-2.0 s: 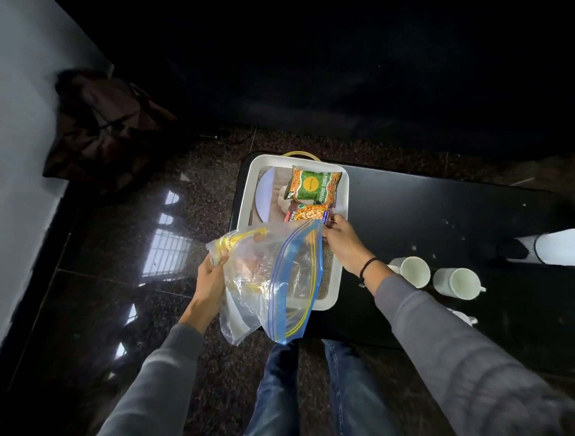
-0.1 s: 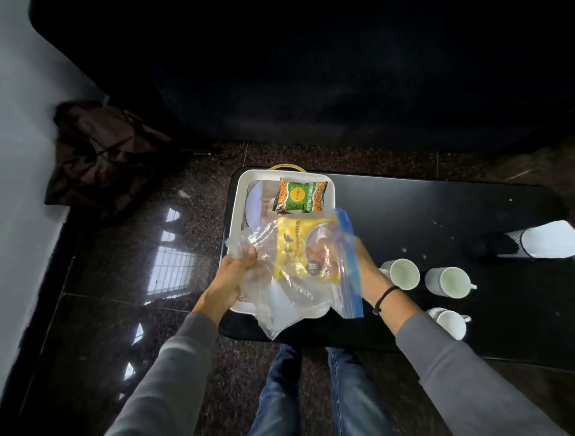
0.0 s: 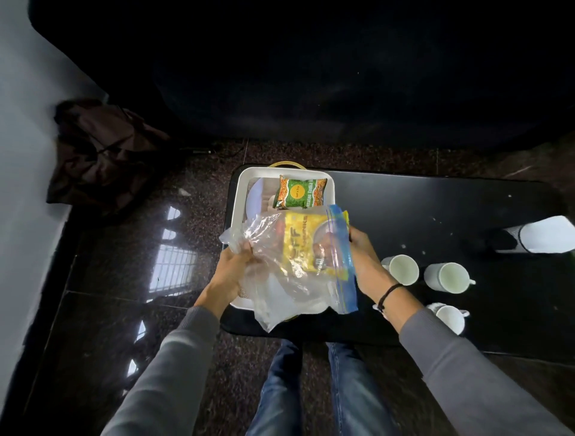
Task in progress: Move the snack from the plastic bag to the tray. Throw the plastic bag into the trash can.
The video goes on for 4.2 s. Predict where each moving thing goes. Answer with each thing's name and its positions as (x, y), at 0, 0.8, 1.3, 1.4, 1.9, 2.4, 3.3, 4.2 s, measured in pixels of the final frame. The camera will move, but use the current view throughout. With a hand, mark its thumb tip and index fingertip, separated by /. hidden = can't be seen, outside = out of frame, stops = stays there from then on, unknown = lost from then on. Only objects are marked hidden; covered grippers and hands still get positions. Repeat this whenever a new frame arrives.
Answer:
clear zip plastic bag: (289, 267) (251, 266) (254, 267) (257, 267) (296, 246) (360, 232) (457, 239) (523, 276)
yellow soya chunks packet: (314, 245) (318, 276) (301, 281) stops
left hand: (251, 248)/(251, 249) (220, 252)/(231, 247) (220, 249)/(231, 247) (223, 246)/(234, 246) (249, 213)/(274, 218) (358, 266)/(362, 242) (570, 268)/(544, 242) outside
right hand: (324, 234)/(321, 237) (326, 266)/(325, 265) (319, 276)/(324, 273) (323, 269)/(330, 267) (336, 251)/(329, 239) (450, 266)/(459, 245) (537, 311)/(537, 283) outside

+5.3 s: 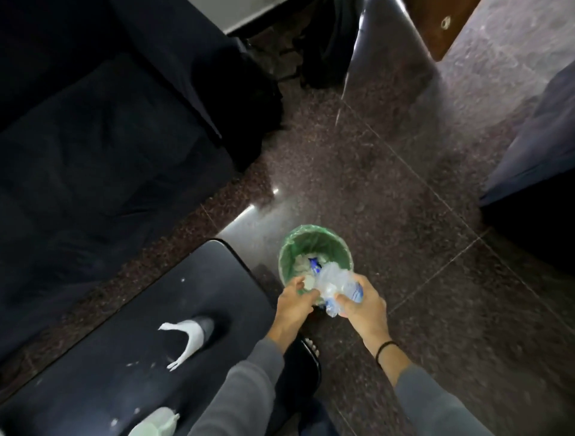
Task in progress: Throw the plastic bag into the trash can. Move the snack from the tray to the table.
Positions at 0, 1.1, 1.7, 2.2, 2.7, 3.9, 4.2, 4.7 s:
clear zip plastic bag: (336, 284) (306, 256) (306, 256) hidden hidden hidden hidden hidden
left hand: (319, 290)/(306, 276) (288, 304)/(293, 300) outside outside outside outside outside outside
right hand: (336, 295)/(345, 277) (292, 285)/(292, 282) outside outside outside outside outside (29, 419)/(49, 398)

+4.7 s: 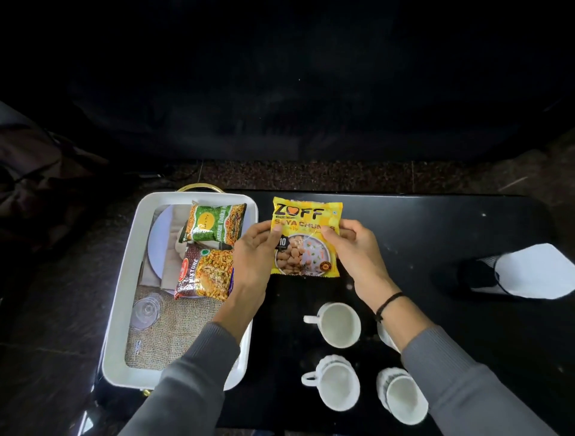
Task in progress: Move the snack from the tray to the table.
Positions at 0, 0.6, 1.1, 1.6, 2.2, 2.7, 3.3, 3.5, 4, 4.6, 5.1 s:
maroon mixture snack packet: (207, 272) (207, 272) (207, 272) (206, 281) (191, 274) (251, 266) (343, 245) (362, 235) (360, 232) stops
green snack packet: (214, 223) (214, 223) (214, 223) (214, 223) (214, 223) (214, 223) (214, 223) (214, 223) (214, 223) (214, 223) (202, 231)
left hand: (280, 227)/(275, 224) (291, 253)/(295, 225) (256, 272)/(253, 253) (188, 271)/(167, 283) (192, 268)/(183, 253) (240, 254)/(248, 260) (330, 245)/(319, 240) (350, 234)/(336, 229) (346, 248)/(354, 225) (248, 246)/(249, 230) (198, 229)/(204, 241)
right hand: (324, 224)/(332, 220) (313, 244)/(316, 233) (258, 258)/(254, 253) (217, 271)/(229, 261) (210, 294)/(223, 266) (238, 267)/(253, 253) (343, 233)/(347, 236) (363, 226)/(369, 224) (361, 247)/(360, 233) (282, 232)/(278, 227) (212, 231)/(222, 221)

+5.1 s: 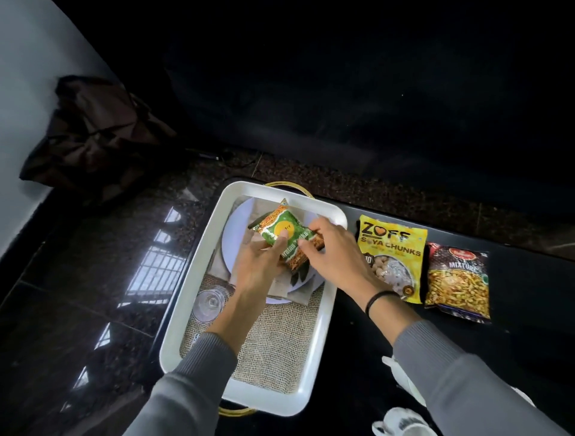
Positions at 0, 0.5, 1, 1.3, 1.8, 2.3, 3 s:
green snack packet: (287, 235) (310, 234) (415, 269) (504, 290) (547, 301) (555, 299) (555, 299)
left hand: (288, 233)/(288, 246) (307, 260)/(297, 232) (410, 254)/(400, 272) (504, 281)/(490, 292) (528, 303)/(514, 290) (468, 320)/(488, 276) (484, 310)/(497, 298)
right hand: (300, 238)/(308, 228) (310, 263)/(325, 235) (429, 263)/(417, 268) (511, 293)/(498, 291) (548, 306)/(551, 302) (509, 307)/(517, 281) (518, 308)/(521, 301)

